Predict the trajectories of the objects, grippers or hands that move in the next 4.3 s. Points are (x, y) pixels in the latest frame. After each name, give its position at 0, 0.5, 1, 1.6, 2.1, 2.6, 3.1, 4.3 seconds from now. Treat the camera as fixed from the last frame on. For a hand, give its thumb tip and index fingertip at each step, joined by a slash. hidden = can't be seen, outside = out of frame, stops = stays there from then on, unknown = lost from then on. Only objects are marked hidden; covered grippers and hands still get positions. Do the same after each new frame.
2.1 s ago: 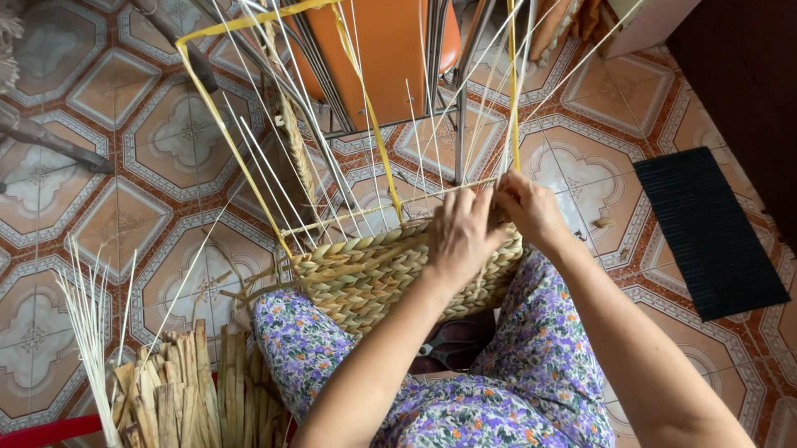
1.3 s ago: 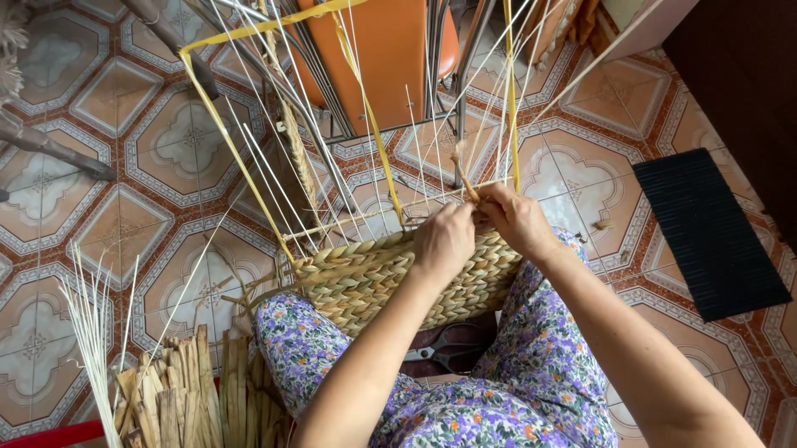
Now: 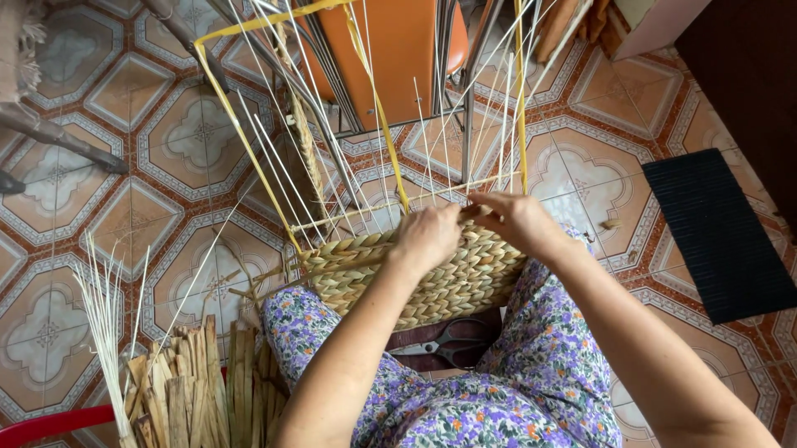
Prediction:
dried water hyacinth strand: (361, 263) (314, 111) (278, 198) (361, 250) (355, 255) (344, 276) (346, 290) (371, 281)
left hand: (447, 226)/(448, 223) (467, 204)/(472, 197) (475, 205)/(478, 195) (462, 232)/(441, 208) (454, 213)/(449, 215) (456, 210)/(454, 204) (452, 216)/(445, 209) (244, 343)/(244, 339)
right hand: (479, 215)/(474, 195) (482, 200)/(480, 190) (473, 205)/(468, 194) (473, 198)/(477, 195) (463, 219)/(459, 206) (469, 208)/(469, 200) (459, 209)/(455, 204) (465, 199)/(469, 199)

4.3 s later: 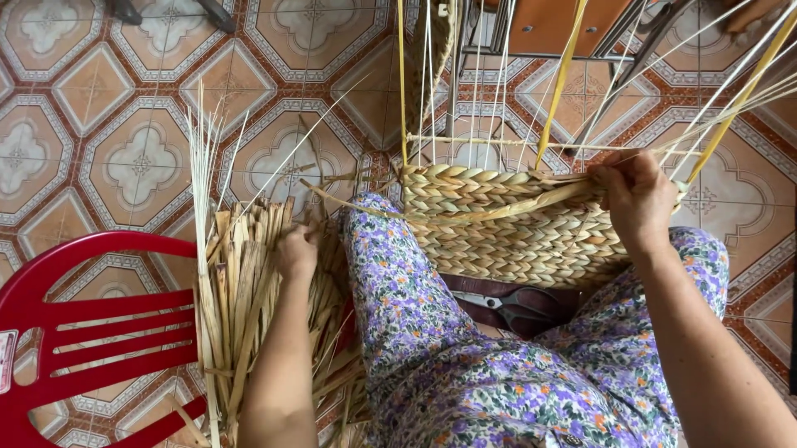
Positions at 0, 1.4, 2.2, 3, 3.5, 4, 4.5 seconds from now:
dried water hyacinth strand: hidden (439, 210) (437, 193) (423, 215) (449, 130) (445, 151) (433, 97)
dried water hyacinth strand: (461, 218) (425, 216) (431, 216) (410, 226) (428, 202) (444, 208) (501, 212)
left hand: (310, 235)/(310, 231) (584, 178)/(580, 172) (578, 203)/(585, 169) (549, 165)/(553, 168) (592, 153)/(580, 145) (573, 145)/(579, 154) (504, 171)/(500, 173)
right hand: (602, 165)/(607, 166) (611, 197)/(615, 193) (610, 160)/(614, 162) (579, 169)/(581, 167) (579, 169)/(583, 166) (585, 164)/(583, 161) (575, 164)/(577, 160)

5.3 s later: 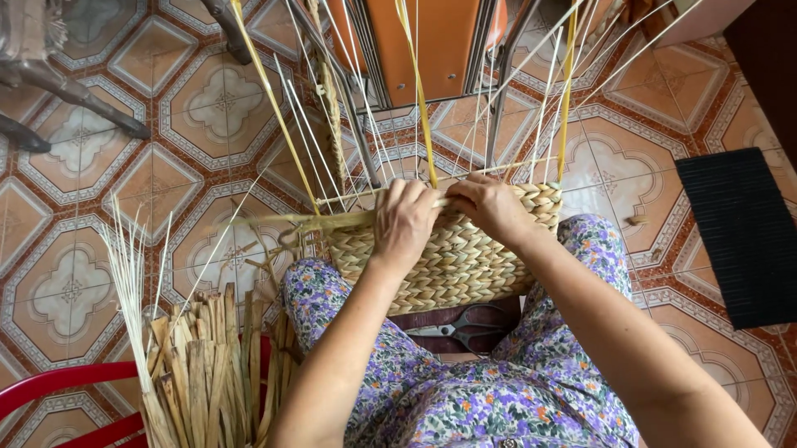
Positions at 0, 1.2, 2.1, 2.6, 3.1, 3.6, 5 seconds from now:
dried water hyacinth strand: (342, 220) (316, 213) (311, 267) (324, 242) (344, 124) (449, 80) (484, 181)
dried water hyacinth strand: (355, 224) (337, 231) (329, 257) (320, 252) (369, 272) (407, 288) (406, 281)
left hand: (443, 205)/(436, 193) (426, 216)/(409, 194) (430, 229)/(411, 214) (410, 223)/(408, 223) (436, 231)/(430, 225) (429, 200)/(435, 204) (415, 213)/(415, 212)
right hand: (452, 201)/(452, 190) (453, 202)/(449, 194) (461, 180)/(467, 182) (448, 212)/(446, 197) (452, 197)/(453, 191) (453, 216)/(448, 205) (518, 184)/(513, 178)

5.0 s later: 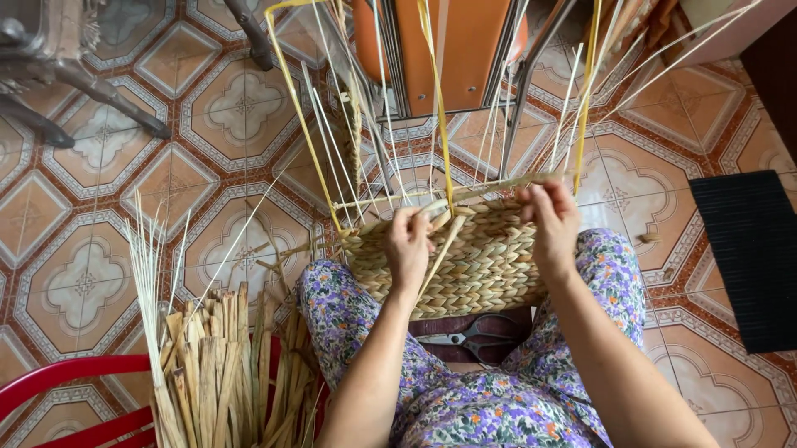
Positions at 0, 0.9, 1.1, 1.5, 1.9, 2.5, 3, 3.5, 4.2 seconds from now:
dried water hyacinth strand: (498, 187) (495, 202) (492, 202) hidden hidden hidden hidden hidden hidden
dried water hyacinth strand: (436, 264) (436, 264) (436, 264) (323, 264) (303, 282) (334, 318) (333, 233) (293, 249) (434, 144)
left hand: (428, 216)/(428, 215) (336, 238)/(347, 236) (340, 260)/(354, 280) (431, 242)/(434, 220) (440, 211)/(424, 211) (364, 197)/(389, 180) (430, 237)/(412, 213) (410, 228)/(407, 222) (416, 197)/(430, 199)
right hand: (532, 191)/(527, 184) (530, 200)/(526, 191) (522, 200)/(517, 192) (474, 207)/(470, 195) (444, 207)/(448, 202) (450, 205)/(445, 199) (452, 191)/(453, 193) (427, 222)/(426, 205) (443, 202)/(441, 204)

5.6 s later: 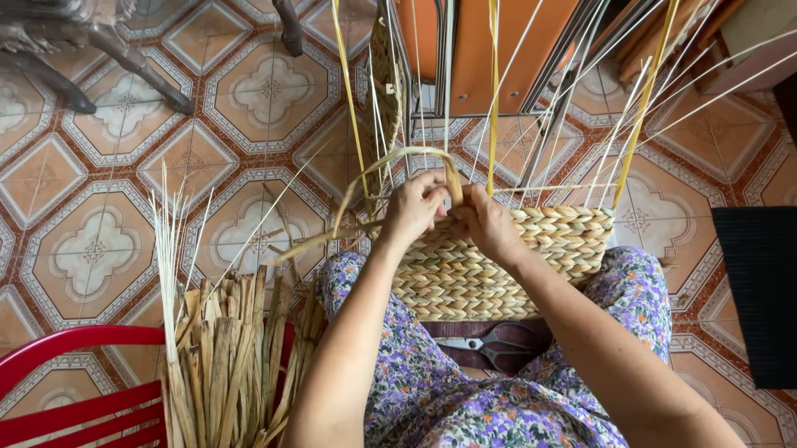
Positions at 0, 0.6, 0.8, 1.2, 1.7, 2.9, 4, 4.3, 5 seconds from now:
dried water hyacinth strand: (386, 159) (354, 183) (399, 230) (330, 272) (361, 167) (392, 234) (334, 204) (390, 225) (396, 173)
left hand: (444, 194)/(450, 192) (407, 222)/(395, 208) (395, 227)/(392, 228) (405, 231)/(405, 218) (425, 210)/(424, 205) (400, 245)/(396, 236) (381, 211)/(400, 201) (378, 225)/(375, 225) (385, 215)/(372, 213)
right hand: (459, 206)/(462, 203) (442, 213)/(441, 211) (441, 209)/(447, 206) (449, 204)/(451, 203) (434, 208)/(435, 202) (440, 200)/(442, 195) (424, 203)/(422, 204) (418, 206)/(421, 208) (399, 217)/(402, 207)

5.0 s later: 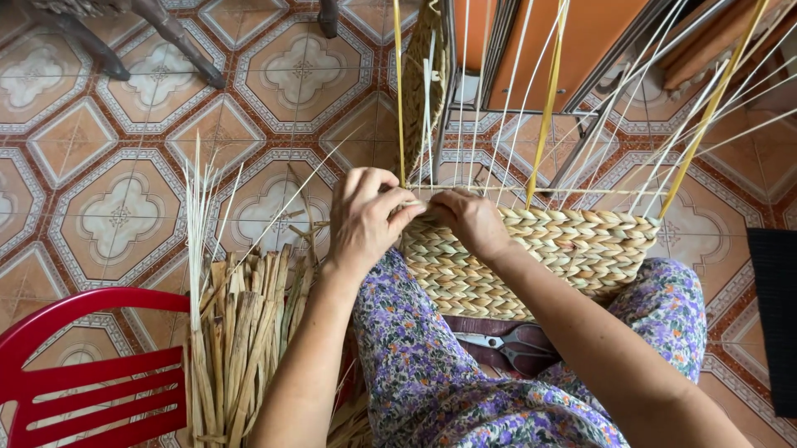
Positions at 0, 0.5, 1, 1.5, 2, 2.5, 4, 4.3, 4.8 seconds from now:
dried water hyacinth strand: (430, 164) (440, 124) (415, 217) (413, 214) (371, 151) (391, 161) (398, 210) (370, 175) (400, 173)
left hand: (423, 205)/(409, 202) (430, 191)/(432, 196) (409, 217)/(399, 212) (405, 226)/(403, 210) (411, 207)/(403, 199) (418, 189)/(419, 180) (393, 220)/(398, 215) (407, 214)/(391, 201) (403, 205)/(411, 198)
right hand: (431, 209)/(434, 199) (447, 200)/(447, 198) (434, 203)/(439, 201) (433, 200)/(434, 196) (426, 199)/(428, 196) (436, 197)/(438, 196) (409, 212)/(409, 198) (409, 205)/(416, 197) (429, 228)/(419, 197)

